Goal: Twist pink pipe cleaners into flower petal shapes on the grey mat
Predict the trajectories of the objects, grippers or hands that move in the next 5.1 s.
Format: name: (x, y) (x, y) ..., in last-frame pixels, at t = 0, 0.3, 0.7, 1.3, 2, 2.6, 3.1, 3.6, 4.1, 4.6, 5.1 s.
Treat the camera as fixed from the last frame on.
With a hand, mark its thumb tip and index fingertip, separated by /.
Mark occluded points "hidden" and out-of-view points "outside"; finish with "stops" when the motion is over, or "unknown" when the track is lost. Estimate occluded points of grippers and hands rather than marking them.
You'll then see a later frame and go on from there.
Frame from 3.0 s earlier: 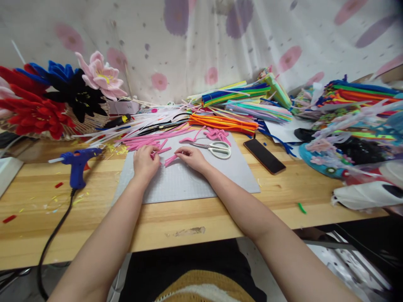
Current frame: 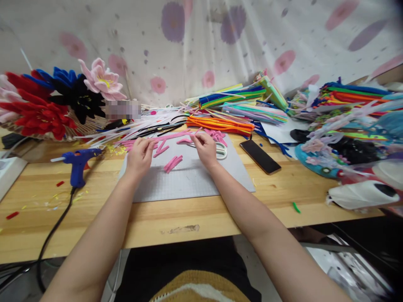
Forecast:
long pink pipe cleaner: (171, 136) (171, 130) (173, 132) (178, 137) (182, 149) (181, 154) (179, 152) (162, 149) (149, 150) (151, 148) (154, 146)
left hand: (153, 142)/(157, 142) (166, 149)/(170, 152) (174, 153)/(177, 153) unknown
right hand: (191, 136)/(190, 140) (176, 145)/(174, 150) (173, 150)/(174, 154) (176, 148)/(177, 151) (186, 141)/(186, 144) (185, 144)/(182, 144) (185, 144)/(181, 144) (178, 152)/(179, 155) (177, 160)/(177, 158) (178, 154)/(179, 152) (178, 153)/(178, 149)

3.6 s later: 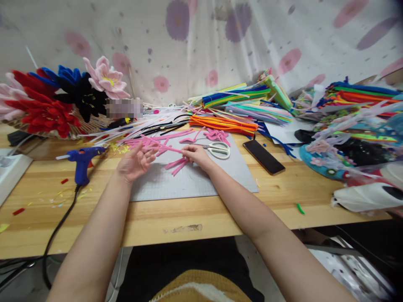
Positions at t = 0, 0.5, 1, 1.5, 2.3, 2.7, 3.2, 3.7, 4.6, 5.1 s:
long pink pipe cleaner: (165, 148) (152, 149) (154, 147) (157, 144) (152, 143) (151, 148) (147, 152) (145, 151) (154, 146) (150, 148)
short pink pipe cleaner piece: (174, 164) (173, 164) (173, 155) (174, 156) (168, 156) (163, 153) (164, 161) (162, 161) (169, 164) (166, 156)
left hand: (149, 143)/(157, 148) (166, 149)/(165, 149) (168, 153)/(165, 148) (169, 153)/(168, 148) (164, 144)/(163, 146) (147, 143)/(152, 144) (140, 145)/(146, 146) (138, 144)/(144, 144) (170, 157)/(166, 152) (152, 140)/(159, 146)
right hand: (180, 151)/(181, 154) (179, 159)/(179, 157) (180, 153)/(182, 151) (181, 152)/(181, 148) (171, 155)/(168, 147) (167, 155)/(166, 158) (164, 162)/(170, 169) (164, 164)/(168, 169) (173, 154)/(174, 163) (171, 156)/(172, 162)

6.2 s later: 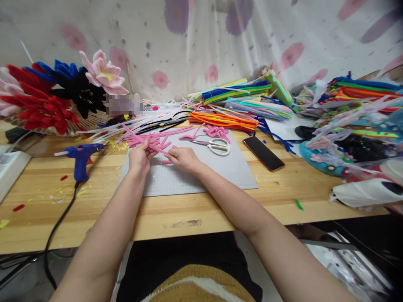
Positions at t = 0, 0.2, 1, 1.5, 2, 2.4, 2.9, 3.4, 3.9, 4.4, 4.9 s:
long pink pipe cleaner: (147, 143) (146, 145) (149, 132) (136, 136) (156, 137) (160, 139) (169, 136) (177, 138) (177, 139) (179, 140) (184, 139)
short pink pipe cleaner piece: (162, 152) (160, 153) (167, 150) (156, 156) (161, 162) (162, 164) (169, 164) hidden hidden hidden (176, 153)
left hand: (148, 140)/(154, 141) (144, 141)/(150, 142) (168, 145)/(167, 148) (150, 141)/(148, 145) (166, 147)/(162, 151) (167, 148)/(165, 151) (173, 152)/(169, 153) (175, 156)/(172, 158) (175, 159)/(173, 161) stops
right hand: (165, 155)/(169, 160) (163, 157)/(167, 162) (167, 153)/(168, 157) (183, 151)/(184, 149) (176, 153)/(179, 154) (177, 156)/(179, 155) (179, 141)/(182, 142) (189, 136)/(192, 138) (187, 137)/(190, 139) (188, 136)/(191, 139) (181, 145)/(183, 146)

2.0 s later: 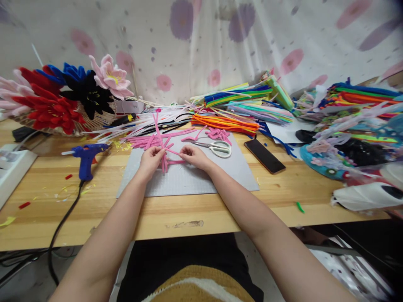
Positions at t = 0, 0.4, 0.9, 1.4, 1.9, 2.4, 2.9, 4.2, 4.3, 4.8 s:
long pink pipe cleaner: (159, 138) (163, 140) (172, 138) (180, 139) (179, 140) (182, 141) (187, 141) (176, 140) stops
short pink pipe cleaner piece: (164, 163) (165, 164) (171, 165) hidden hidden hidden (179, 155) (170, 168) stops
short pink pipe cleaner piece: (174, 153) (175, 153) (176, 149) (185, 147) (185, 148) (186, 146) (183, 153) (176, 159) (176, 159) (183, 158)
left hand: (169, 148)/(165, 151) (170, 149)/(167, 152) (176, 153)/(172, 154) (177, 157)/(174, 159) (178, 160)/(175, 162) (178, 162)/(177, 164) (176, 160)/(175, 162) (179, 155)/(176, 156) stops
right hand: (179, 154)/(181, 155) (180, 157)/(182, 156) (182, 143)/(185, 144) (192, 138)/(194, 140) (190, 138)/(192, 141) (191, 138)/(193, 140) (183, 147)/(186, 148) (180, 150)/(179, 148) stops

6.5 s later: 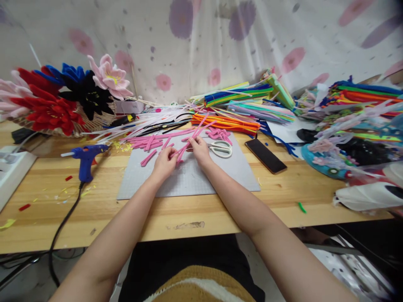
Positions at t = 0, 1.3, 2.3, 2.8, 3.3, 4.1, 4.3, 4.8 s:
long pink pipe cleaner: (191, 138) (196, 138) (168, 136) (160, 138) (154, 139) (145, 139) (132, 134) (154, 135)
short pink pipe cleaner piece: (179, 156) (185, 151) (175, 161) (178, 159) (174, 156) (165, 153) (156, 151) (161, 159)
short pink pipe cleaner piece: (182, 154) (187, 149) (179, 163) (181, 159) (176, 159) (168, 152) (159, 150) (164, 159)
short pink pipe cleaner piece: (182, 161) (182, 161) hidden hidden hidden hidden (173, 154) (172, 149)
left hand: (177, 153)/(178, 156) (182, 150)/(180, 159) (176, 147)/(173, 148) (175, 149)/(171, 148) (169, 146)/(157, 144) (158, 141)/(157, 147) (152, 138)/(148, 147) (162, 145)/(160, 148)
right hand: (188, 137)/(187, 141) (195, 134)/(196, 138) (174, 157)/(175, 152) (176, 153)/(175, 152) (171, 150)/(170, 158) (168, 155)/(169, 162) (173, 151)/(175, 155) (180, 153)/(178, 153)

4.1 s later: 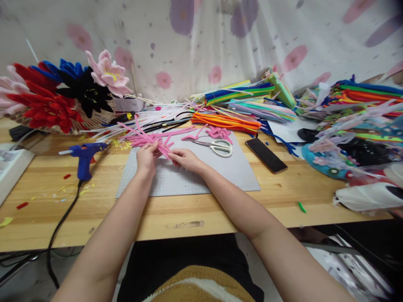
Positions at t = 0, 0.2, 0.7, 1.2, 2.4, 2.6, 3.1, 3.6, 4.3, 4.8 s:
long pink pipe cleaner: (145, 138) (131, 132) (154, 134) (166, 137) (187, 144) (188, 145) (189, 144) (185, 140) (180, 142) (179, 140)
short pink pipe cleaner piece: (165, 152) (156, 150) (161, 158) (169, 164) (169, 170) (168, 172) (169, 172) (173, 169) (172, 171) (174, 173)
short pink pipe cleaner piece: (167, 151) (158, 149) (164, 158) (172, 164) (173, 170) (172, 172) (172, 172) (175, 169) (175, 171) (177, 173)
short pink pipe cleaner piece: hidden (173, 153) (172, 148) (175, 149) (184, 152) (189, 151) (192, 150) (187, 155) (182, 157) (180, 163)
left hand: (158, 139)/(156, 146) (151, 137)/(148, 146) (161, 143)/(160, 147) (175, 149)/(170, 153) (179, 158)/(179, 161) (180, 160)/(180, 164) (183, 162)/(181, 165) (185, 159)/(182, 160) (181, 152)/(178, 155) (184, 156)/(179, 155)
right hand: (168, 154)/(169, 161) (173, 150)/(174, 154) (180, 152)/(178, 152) (177, 148)/(179, 147) (190, 149)/(184, 144) (193, 146)/(188, 142) (195, 141)/(193, 137) (184, 146)/(183, 141) (180, 150)/(178, 145) (183, 153)/(177, 143)

